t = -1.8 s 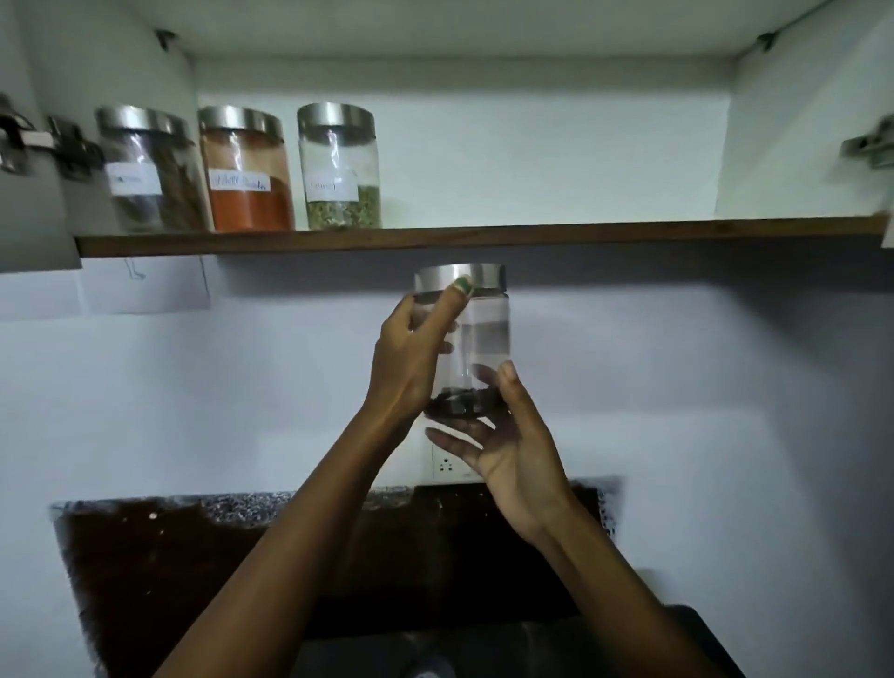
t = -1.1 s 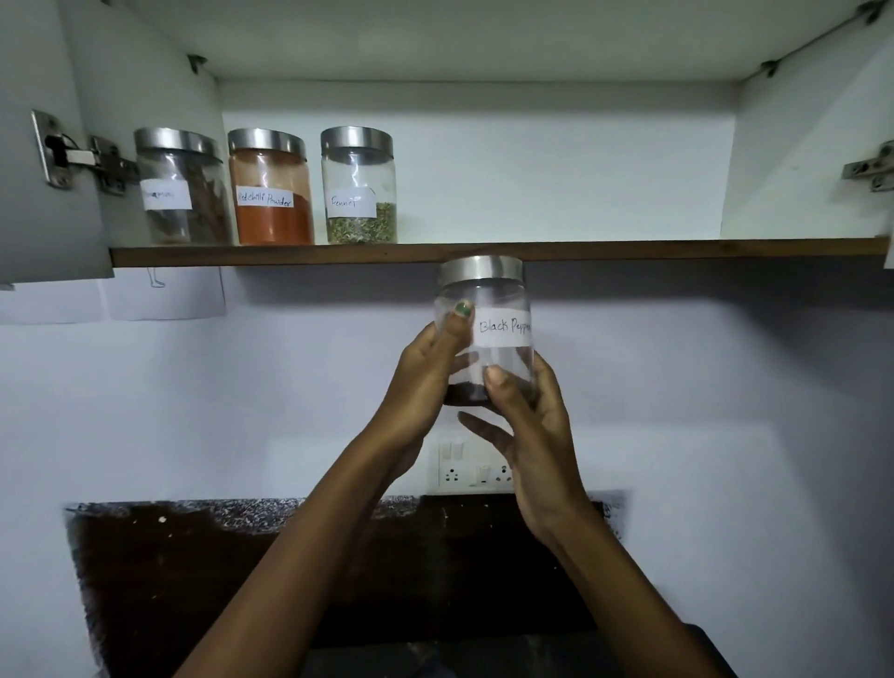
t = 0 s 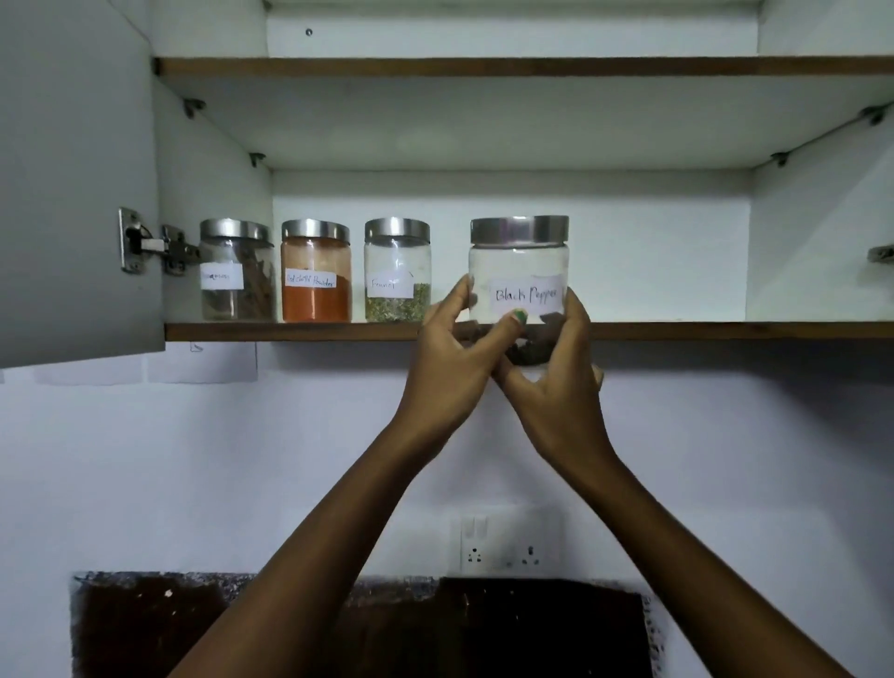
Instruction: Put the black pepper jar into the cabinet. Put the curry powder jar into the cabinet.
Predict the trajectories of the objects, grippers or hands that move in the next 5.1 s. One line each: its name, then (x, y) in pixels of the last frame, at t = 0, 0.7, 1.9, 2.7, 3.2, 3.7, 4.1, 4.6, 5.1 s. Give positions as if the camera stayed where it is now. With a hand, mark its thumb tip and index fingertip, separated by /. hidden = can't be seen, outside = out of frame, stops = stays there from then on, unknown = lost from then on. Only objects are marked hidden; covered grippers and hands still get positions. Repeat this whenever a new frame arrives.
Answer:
black pepper jar with steel lid: (518, 288) (479, 266) (474, 274) stops
garam masala jar with gray lid: hidden hidden hidden outside outside outside outside (430, 616) (486, 524)
left hand: (518, 312)/(506, 268) (480, 305)/(467, 297) (465, 538)/(462, 466) outside unknown
right hand: (478, 349)/(553, 285) (471, 305)/(516, 279) (466, 538)/(468, 462) outside unknown

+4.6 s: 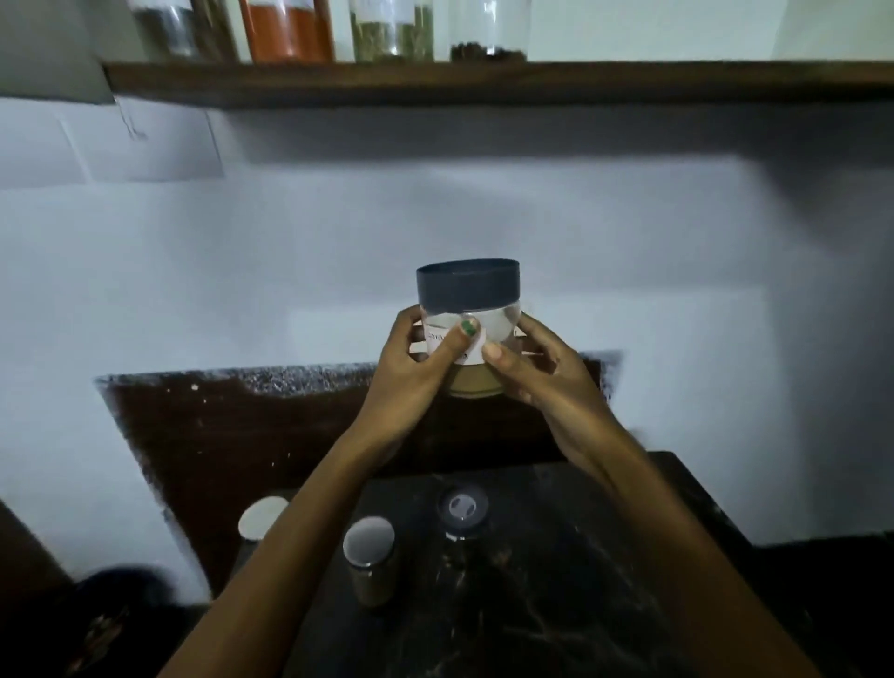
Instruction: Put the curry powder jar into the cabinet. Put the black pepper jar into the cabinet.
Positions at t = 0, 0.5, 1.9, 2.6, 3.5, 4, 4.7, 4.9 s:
garam masala jar with gray lid: (471, 327) (521, 249) outside outside hidden hidden hidden hidden
black pepper jar with gray lid: (462, 524) (462, 524) (462, 524) (462, 524) (462, 524) (466, 508) (466, 501) (471, 452)
left hand: (470, 327)/(452, 306) (528, 307)/(469, 229) (619, 6)/outside (598, 61)/(556, 9) (526, 340)/(505, 296) (475, 510)/(439, 476) (487, 509)/(447, 468) (492, 460)/(450, 421)
right hand: (485, 354)/(491, 307) (509, 315)/(547, 239) (579, 12)/outside (574, 56)/outside (552, 348)/(573, 303) (481, 538)/(502, 488) (490, 540)/(483, 501) (501, 474)/(492, 456)

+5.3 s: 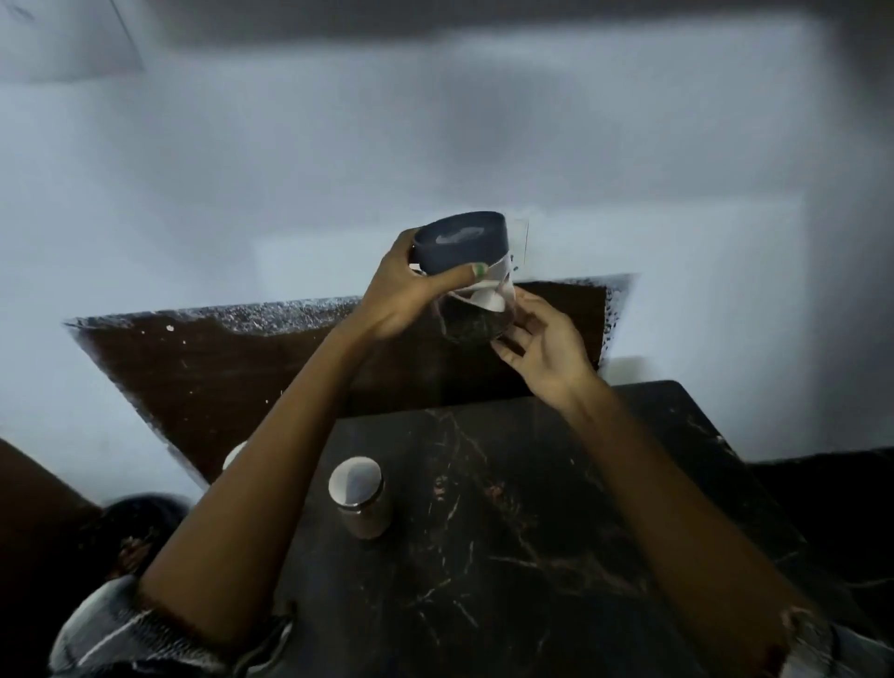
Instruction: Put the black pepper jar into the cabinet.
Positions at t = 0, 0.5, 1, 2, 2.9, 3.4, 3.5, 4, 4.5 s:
black pepper jar with gray lid: (467, 277) (482, 66) outside outside outside outside outside outside outside
left hand: (471, 268)/(443, 232) (452, 51)/(478, 70) outside/(507, 28) outside outside outside outside outside (330, 424)/(318, 393)
right hand: (515, 299)/(503, 288) (565, 130)/(467, 153) (464, 134)/(606, 44) (482, 139)/outside outside outside outside outside (415, 434)/(415, 389)

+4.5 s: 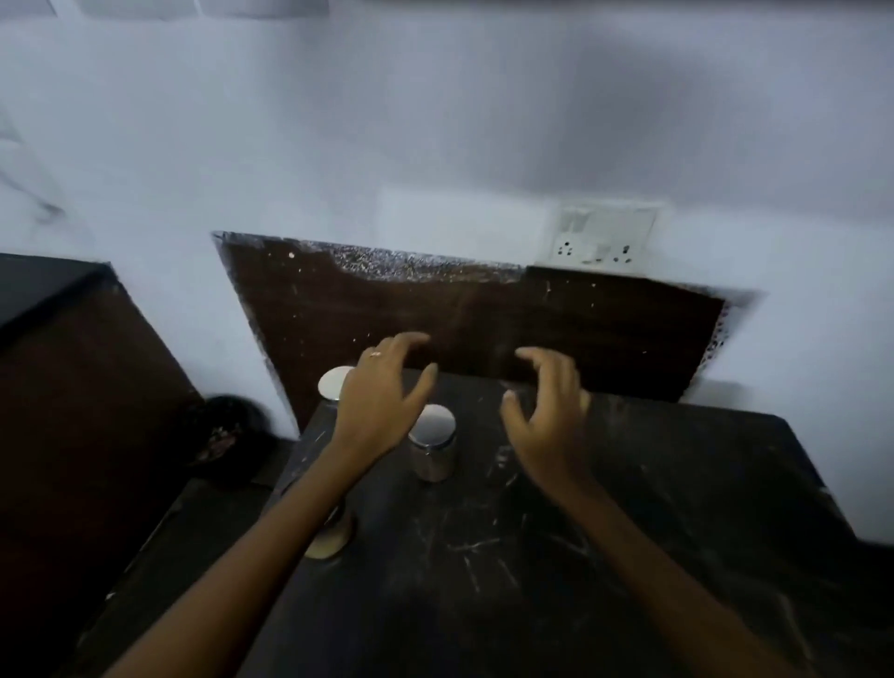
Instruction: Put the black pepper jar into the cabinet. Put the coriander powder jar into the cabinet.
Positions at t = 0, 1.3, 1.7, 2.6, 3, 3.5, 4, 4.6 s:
coriander powder jar with gray lid: (330, 531) (313, 372) (412, 185) (619, 5) (633, 57) (626, 53) (654, 70) outside
left hand: (432, 365)/(426, 335) (340, 409)/(321, 356) (416, 187)/(432, 177) (581, 37)/(627, 67) (610, 30)/(651, 44) (566, 16)/outside (598, 16)/outside outside
right hand: (508, 395)/(517, 352) (381, 409)/(382, 362) (501, 237)/(490, 207) (592, 136)/(704, 45) (543, 142)/(730, 36) (540, 145)/outside (559, 159)/outside outside

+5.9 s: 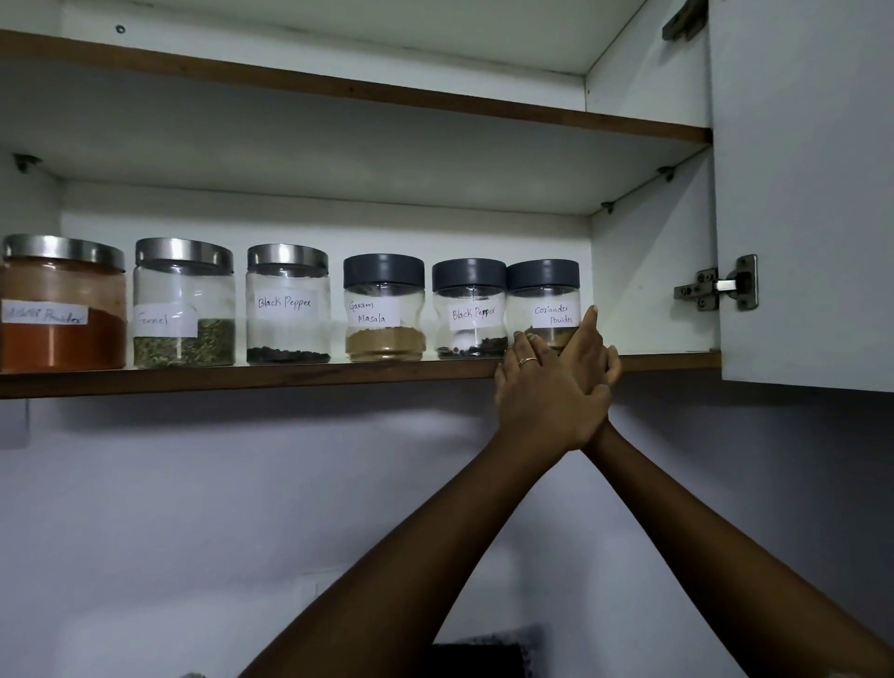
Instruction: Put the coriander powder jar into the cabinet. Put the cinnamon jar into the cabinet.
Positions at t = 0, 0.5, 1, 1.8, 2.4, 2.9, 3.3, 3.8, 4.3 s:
cinnamon jar with steel lid: hidden hidden outside outside outside outside outside outside (22, 597)

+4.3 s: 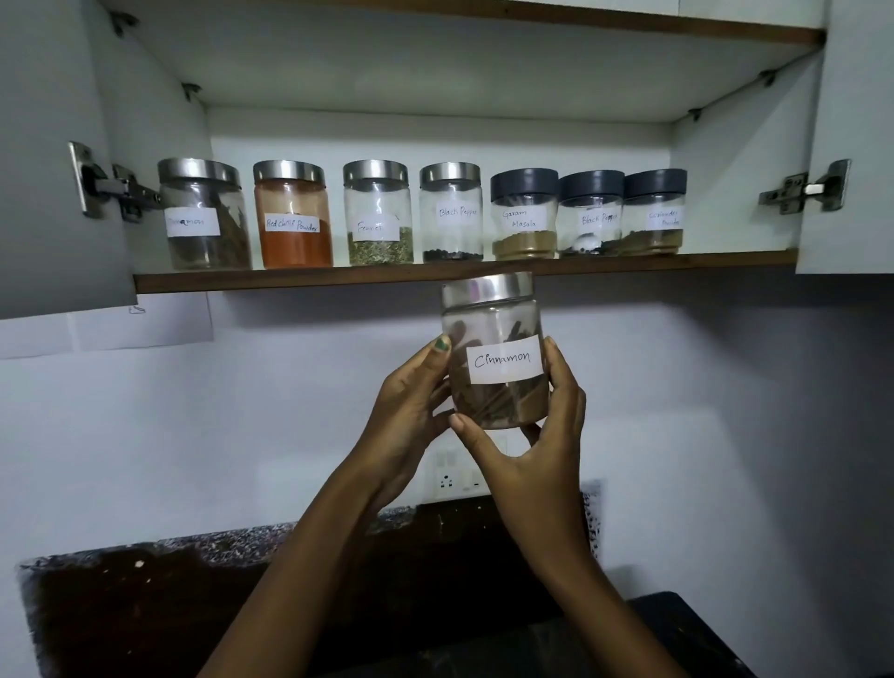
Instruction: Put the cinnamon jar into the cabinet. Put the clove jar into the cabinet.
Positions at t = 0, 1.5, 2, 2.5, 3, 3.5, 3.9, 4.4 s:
cinnamon jar with steel lid: (494, 351) (741, 206) (754, 212) stops
clove jar with steel lid: outside outside outside outside outside outside (277, 661) (452, 526)
left hand: (450, 342)/(476, 321) (713, 294)/(700, 234) (703, 330)/(705, 275) (410, 573)/(414, 540) outside outside (286, 667)/(269, 627) (442, 508)/(437, 494)
right hand: (453, 416)/(542, 337) (684, 241)/(751, 205) (706, 276)/(741, 248) (419, 561)/(409, 536) outside outside (326, 666)/(316, 662) (484, 522)/(431, 542)

